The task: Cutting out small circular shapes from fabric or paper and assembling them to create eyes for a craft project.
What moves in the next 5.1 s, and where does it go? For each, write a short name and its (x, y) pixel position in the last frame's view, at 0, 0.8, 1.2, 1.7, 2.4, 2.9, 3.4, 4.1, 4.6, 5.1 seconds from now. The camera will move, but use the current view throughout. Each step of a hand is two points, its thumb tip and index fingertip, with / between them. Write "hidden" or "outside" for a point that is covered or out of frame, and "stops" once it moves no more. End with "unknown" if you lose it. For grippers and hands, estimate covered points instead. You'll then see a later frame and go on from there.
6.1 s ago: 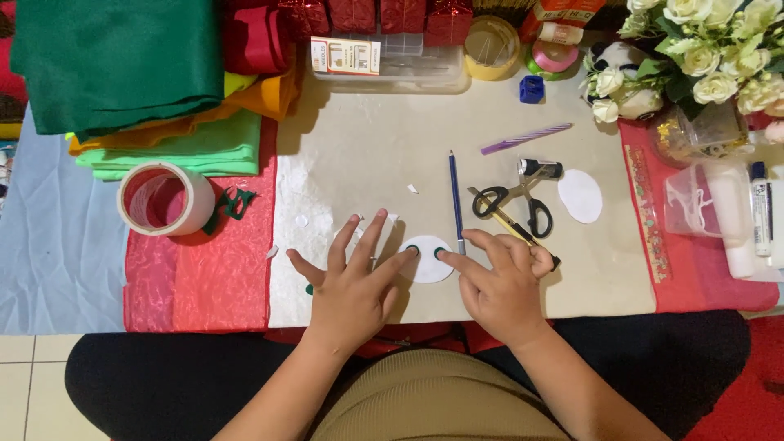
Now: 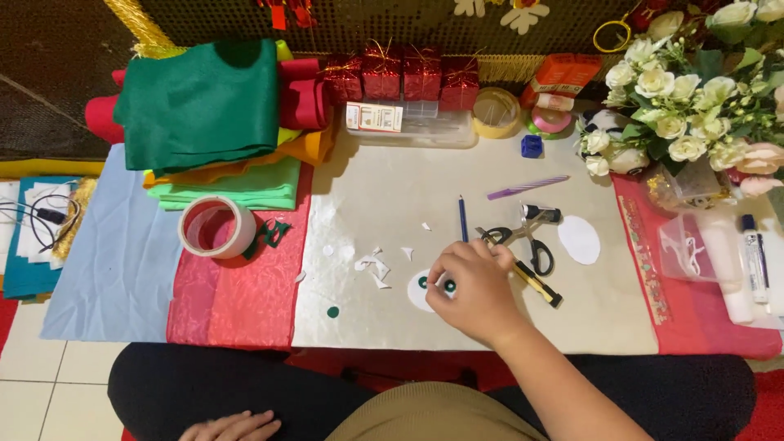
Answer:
black-handled scissors: (521, 240) (521, 240) (521, 240) (521, 240) (521, 240) (516, 241) (581, 356) (545, 424) (517, 428) (513, 426)
tiny white felt piece: hidden hidden hidden hidden (437, 303) (462, 324) (482, 348) (482, 407) (492, 423) (488, 423)
left hand: (258, 437)/(282, 416) (382, 345)/(391, 331) (434, 318)/(421, 287) (421, 307)/(406, 263) (434, 312)/(436, 312) (454, 328)/(454, 332) (477, 354)/(473, 356) (485, 406)/(479, 396) (494, 420)/(484, 409) (489, 426)/(481, 410)
right hand: (434, 285)/(434, 290) (436, 284)/(431, 285) (439, 294)/(434, 294) (447, 288)/(441, 292) (450, 310)/(442, 301) (541, 257)/(546, 256) (572, 420)/(554, 326) (541, 415)/(531, 424) (549, 416)/(533, 418) (509, 438)/(537, 425)

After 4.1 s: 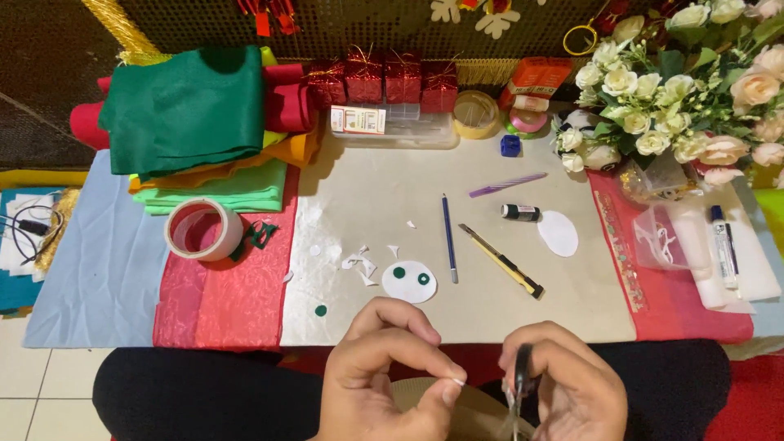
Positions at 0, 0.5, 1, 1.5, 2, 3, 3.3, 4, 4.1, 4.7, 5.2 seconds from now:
black-handled scissors: (518, 394) (492, 400) (490, 401) (542, 429) outside (510, 430) (503, 426) (501, 428) (500, 428) (581, 433) (534, 436)
tiny white felt piece: (459, 381) (468, 395) (464, 395) (482, 420) outside (477, 409) (472, 408) (467, 410) (467, 410) (477, 407) (495, 429)
left hand: (462, 379)/(457, 373) (470, 391)/(462, 384) (464, 395)/(459, 385) (486, 420)/(474, 411) outside/(479, 438) (470, 415)/(468, 410) (468, 414)/(467, 404) (464, 412)/(465, 403) (465, 412)/(464, 403) (479, 415)/(470, 406) (498, 433)/(488, 427)
right hand: (517, 389)/(509, 402) (523, 389)/(512, 397) (489, 416)/(516, 403) outside/(592, 428) (533, 440)/outside outside outside (477, 440)/outside outside outside/(524, 425) (487, 427)/(501, 426)

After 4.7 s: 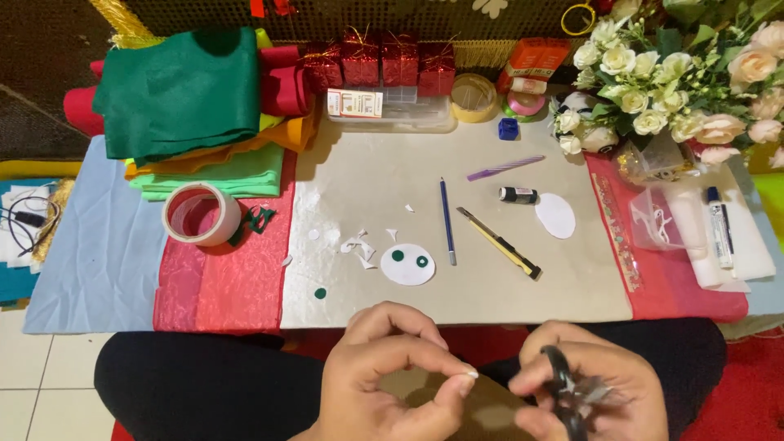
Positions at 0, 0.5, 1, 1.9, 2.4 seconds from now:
black-handled scissors: (573, 394) (527, 397) (572, 363) (508, 411) (516, 423)
tiny white felt piece: (473, 374) (490, 394) (500, 374) (467, 406) (483, 428)
left hand: (474, 381)/(465, 373) (492, 397)/(483, 392) (489, 386)/(479, 364) (467, 402)/(458, 404) (476, 425)/(468, 421)
right hand: (510, 412)/(519, 392) (483, 394)/(496, 393) (506, 380)/(513, 378) (495, 427)/(543, 392) outside/(562, 408)

